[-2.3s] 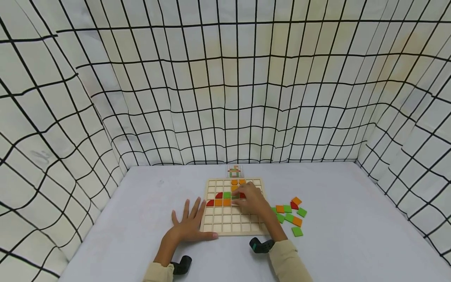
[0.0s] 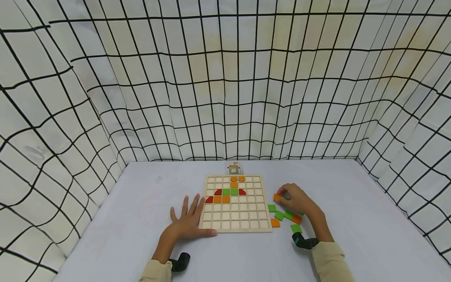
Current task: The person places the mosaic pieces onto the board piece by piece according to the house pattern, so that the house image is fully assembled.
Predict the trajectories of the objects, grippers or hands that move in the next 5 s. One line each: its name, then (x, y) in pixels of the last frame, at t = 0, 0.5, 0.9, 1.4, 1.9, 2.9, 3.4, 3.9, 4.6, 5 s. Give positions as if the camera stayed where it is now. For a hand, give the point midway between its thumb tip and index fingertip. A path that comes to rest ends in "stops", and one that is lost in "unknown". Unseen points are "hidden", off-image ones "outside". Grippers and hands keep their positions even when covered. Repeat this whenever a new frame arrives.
orange square tile: (278, 197) (276, 194) (269, 193) (255, 195) (242, 197) (235, 198) stops
right hand: (268, 197) (266, 194) (258, 194) (244, 196) (231, 197) (225, 198) (225, 198) (226, 198) (242, 189) (268, 186)

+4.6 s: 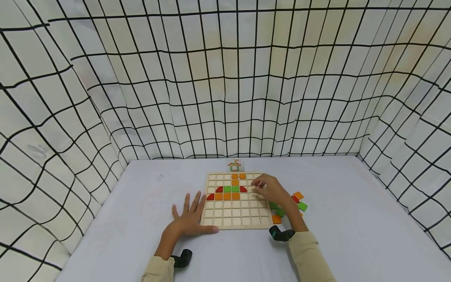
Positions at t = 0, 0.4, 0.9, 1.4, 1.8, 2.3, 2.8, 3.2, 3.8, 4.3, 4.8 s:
orange square tile: (299, 195) (298, 195) (298, 195) (298, 193) (298, 191) (300, 187) (291, 186) (273, 187) (248, 194) (244, 196) (244, 196)
right hand: (243, 187) (269, 183) (288, 193) (288, 193) (288, 191) (290, 187) (281, 186) (262, 187) (238, 194) (235, 196) (235, 195)

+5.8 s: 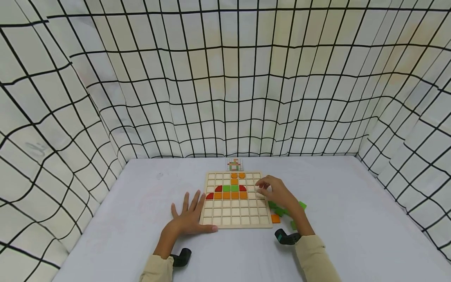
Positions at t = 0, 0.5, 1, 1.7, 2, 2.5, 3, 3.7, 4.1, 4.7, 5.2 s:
red quarter-circle tile: (293, 200) (293, 200) (293, 197) (292, 194) (293, 192) (283, 191) (264, 191) (252, 193) stops
right hand: (248, 188) (274, 187) (282, 198) (282, 195) (282, 193) (272, 192) (253, 192) (241, 194) (240, 195) (246, 190) (262, 188)

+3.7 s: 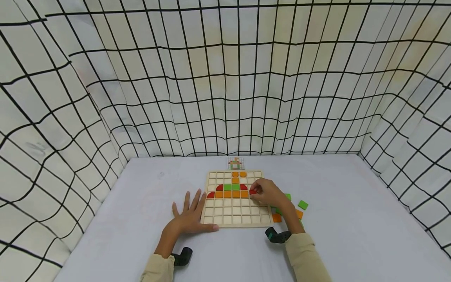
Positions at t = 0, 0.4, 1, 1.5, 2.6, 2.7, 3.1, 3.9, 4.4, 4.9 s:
green square tile: (288, 197) (288, 197) hidden hidden (286, 192) (285, 190) (280, 188) (261, 191) (245, 195) (228, 200)
right hand: (242, 193) (241, 194) (246, 189) (263, 187) (275, 192) (275, 191) (271, 188) (250, 191) (234, 195) (218, 200)

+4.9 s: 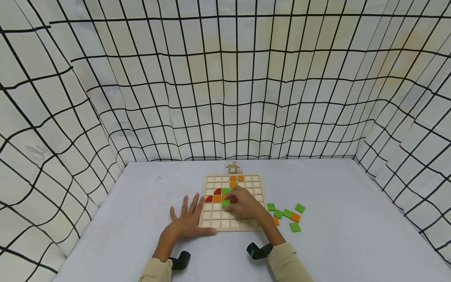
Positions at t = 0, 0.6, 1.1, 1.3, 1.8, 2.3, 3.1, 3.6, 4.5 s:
green square tile: (226, 203) (217, 205) stops
green square tile: (271, 207) (271, 207) (271, 207) (271, 207) (271, 207) (271, 205) (271, 201) (272, 199) (249, 203)
right hand: (216, 203) (208, 205) (208, 206) (208, 206) (219, 199) (243, 194) (260, 201) (262, 199) (238, 203)

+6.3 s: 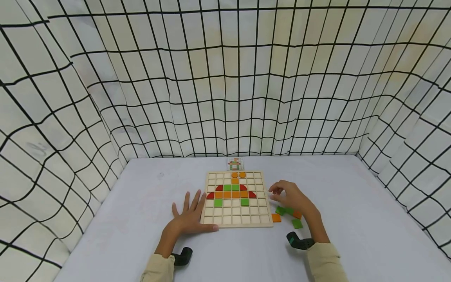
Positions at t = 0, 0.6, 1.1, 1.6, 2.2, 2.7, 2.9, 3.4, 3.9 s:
green square tile: (290, 211) (289, 209) (289, 203) (284, 199) (259, 201) (234, 204) (228, 205) (219, 208) (218, 209)
right hand: (260, 194) (276, 208) (279, 204) (273, 200) (248, 201) (224, 205) (217, 207) (209, 210) (208, 211)

